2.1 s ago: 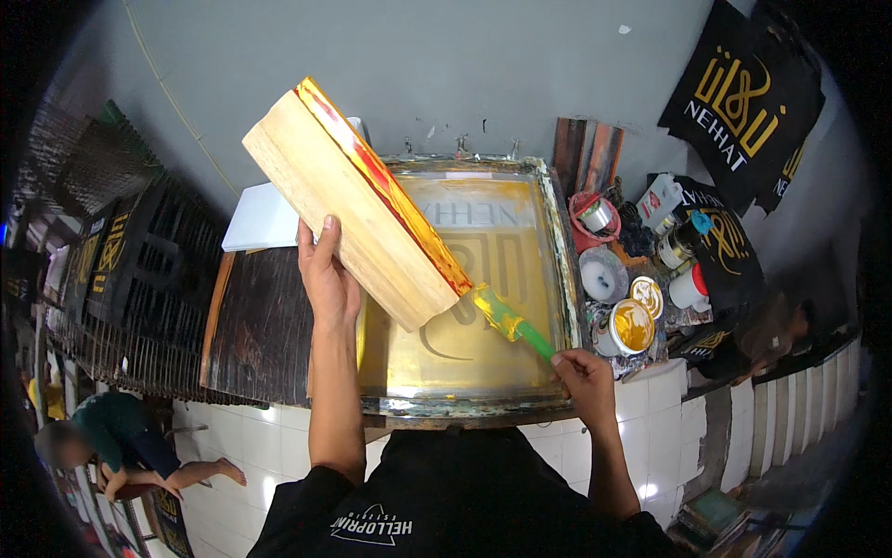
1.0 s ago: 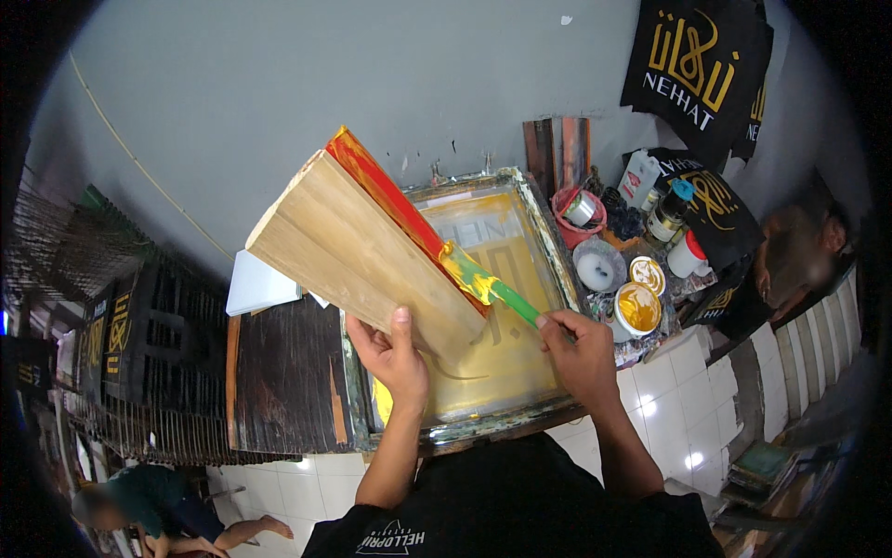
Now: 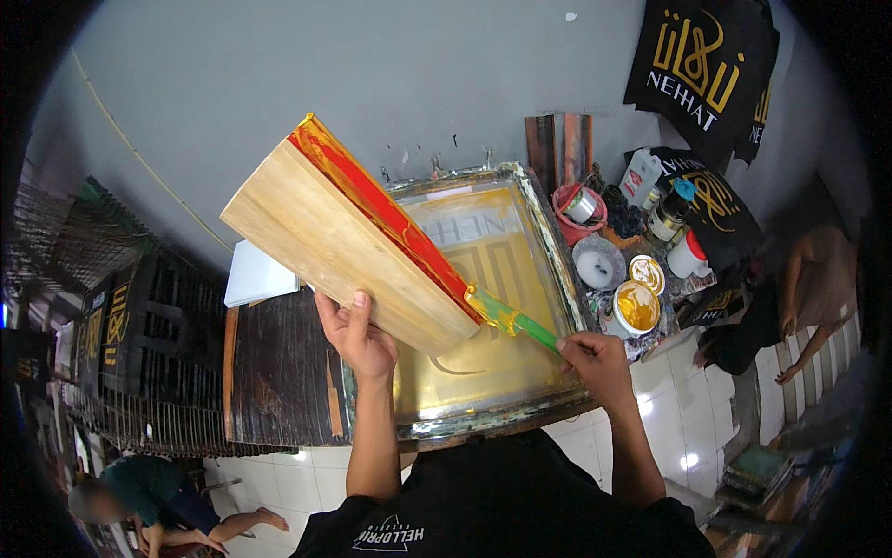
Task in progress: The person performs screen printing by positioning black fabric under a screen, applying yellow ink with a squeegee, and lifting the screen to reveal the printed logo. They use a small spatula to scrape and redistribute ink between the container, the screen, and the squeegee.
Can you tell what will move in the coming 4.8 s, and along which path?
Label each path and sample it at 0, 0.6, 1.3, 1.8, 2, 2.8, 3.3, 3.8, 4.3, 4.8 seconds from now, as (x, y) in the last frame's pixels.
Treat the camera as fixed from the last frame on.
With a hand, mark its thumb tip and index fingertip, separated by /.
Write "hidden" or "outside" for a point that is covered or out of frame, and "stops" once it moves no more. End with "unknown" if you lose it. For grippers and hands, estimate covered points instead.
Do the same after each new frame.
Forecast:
wooden squeegee with red blade: (357, 240) (368, 242) (385, 242) (396, 241) (396, 241) (389, 239) (325, 263) (358, 340) (357, 331) (383, 296)
green spatula: (519, 321) (498, 257) (530, 157) (539, 155) (543, 155) (528, 169) (554, 233) (516, 268) (493, 293) (480, 325)
left hand: (358, 292)/(332, 262) (378, 303)/(347, 265) (388, 306)/(363, 271) (396, 305)/(367, 269) (395, 305)/(366, 269) (394, 303)/(365, 265) (367, 283)/(349, 248) (339, 316)/(354, 301) (356, 307)/(364, 289) (375, 270)/(386, 268)
right hand: (561, 344)/(560, 353) (558, 287)/(553, 295) (613, 209)/(604, 213) (622, 209)/(611, 213) (626, 207)/(615, 213) (609, 227)/(602, 227) (595, 267)/(590, 279) (553, 288)/(553, 303) (527, 314)/(524, 328) (538, 344)/(532, 360)

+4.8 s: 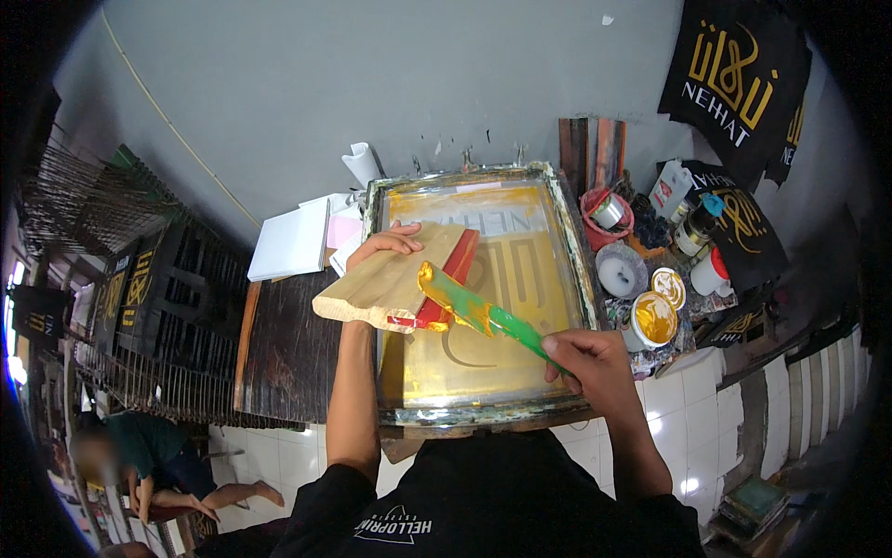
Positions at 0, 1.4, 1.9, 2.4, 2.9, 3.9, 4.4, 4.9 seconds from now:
wooden squeegee with red blade: (401, 279) (453, 275) (457, 275) (448, 281) (441, 267) (408, 233) (424, 226) (443, 230)
green spatula: (493, 317) (526, 281) (540, 261) (508, 292) (568, 291) (550, 335) (552, 315) (577, 242)
left hand: (396, 253)/(407, 252) (417, 243)/(442, 236) (420, 246)/(442, 238) (416, 250)/(439, 241) (395, 246)/(417, 235) (401, 263)/(384, 233) (423, 280)/(400, 246) (443, 293)/(419, 254)
right hand: (547, 341)/(541, 357) (553, 304)/(554, 310) (556, 312)/(563, 298) (531, 330)/(536, 317) (595, 331)/(601, 322) (589, 359)/(593, 369) (592, 338)/(595, 352) (631, 275)/(633, 297)

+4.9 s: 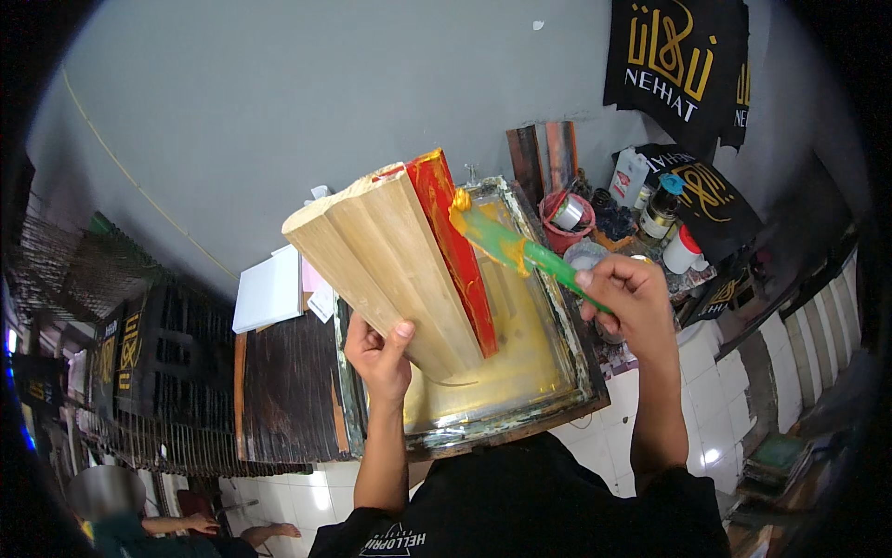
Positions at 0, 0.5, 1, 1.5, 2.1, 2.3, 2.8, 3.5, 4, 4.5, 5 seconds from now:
wooden squeegee with red blade: (401, 262) (359, 267) (321, 296) (301, 320) (345, 340) (348, 339) (354, 341) stops
green spatula: (527, 252) (634, 222) (663, 317) (660, 323) (649, 326) (653, 326) (555, 334) (547, 351) stops
left hand: (406, 322)/(381, 289) (359, 323)/(339, 296) (295, 324)/(275, 304) (280, 330)/(273, 323) (325, 315)/(314, 309) (333, 314)/(323, 306) (339, 318)/(322, 314) (370, 206)/(369, 189) (375, 204)/(372, 196) (372, 178)/(361, 206) (371, 180)/(361, 200)
right hand: (583, 275)/(589, 295) (665, 257)/(661, 271) (682, 347)/(684, 339) (681, 349)/(682, 344) (670, 355)/(674, 348) (668, 357)/(670, 354) (575, 371)/(575, 358) (593, 361)/(597, 351) (597, 372)/(596, 368) stops

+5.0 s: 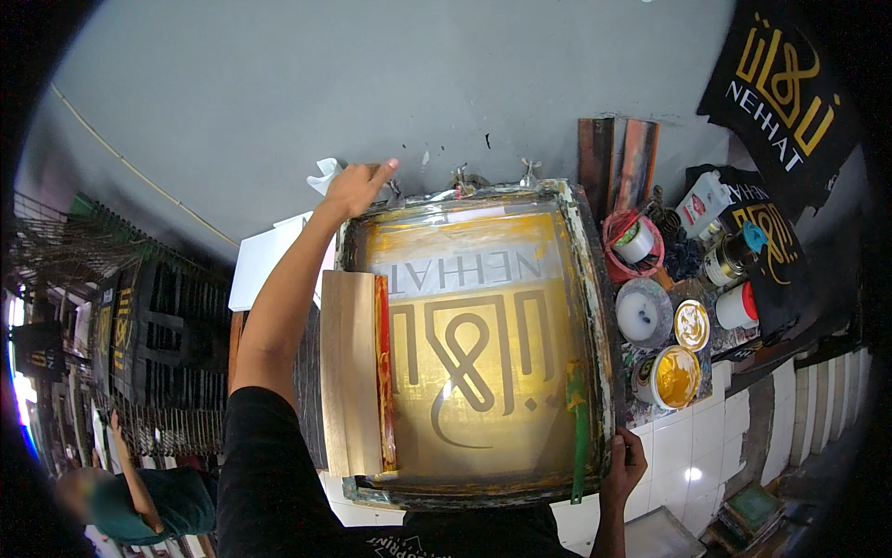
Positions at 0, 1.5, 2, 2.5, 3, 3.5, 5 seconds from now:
left hand: (393, 160)/(379, 181) (451, 165)/(443, 174) (444, 130)/(432, 165) (507, 155)/(496, 143) (532, 163)/(507, 163) (516, 126)/(493, 149) (633, 250)/(621, 245)
right hand: (619, 439)/(616, 433) (602, 442)/(608, 432) (601, 440)/(605, 430) (599, 441)/(604, 431) (597, 444)/(604, 433) (596, 442)/(603, 432) (647, 392)/(668, 373)

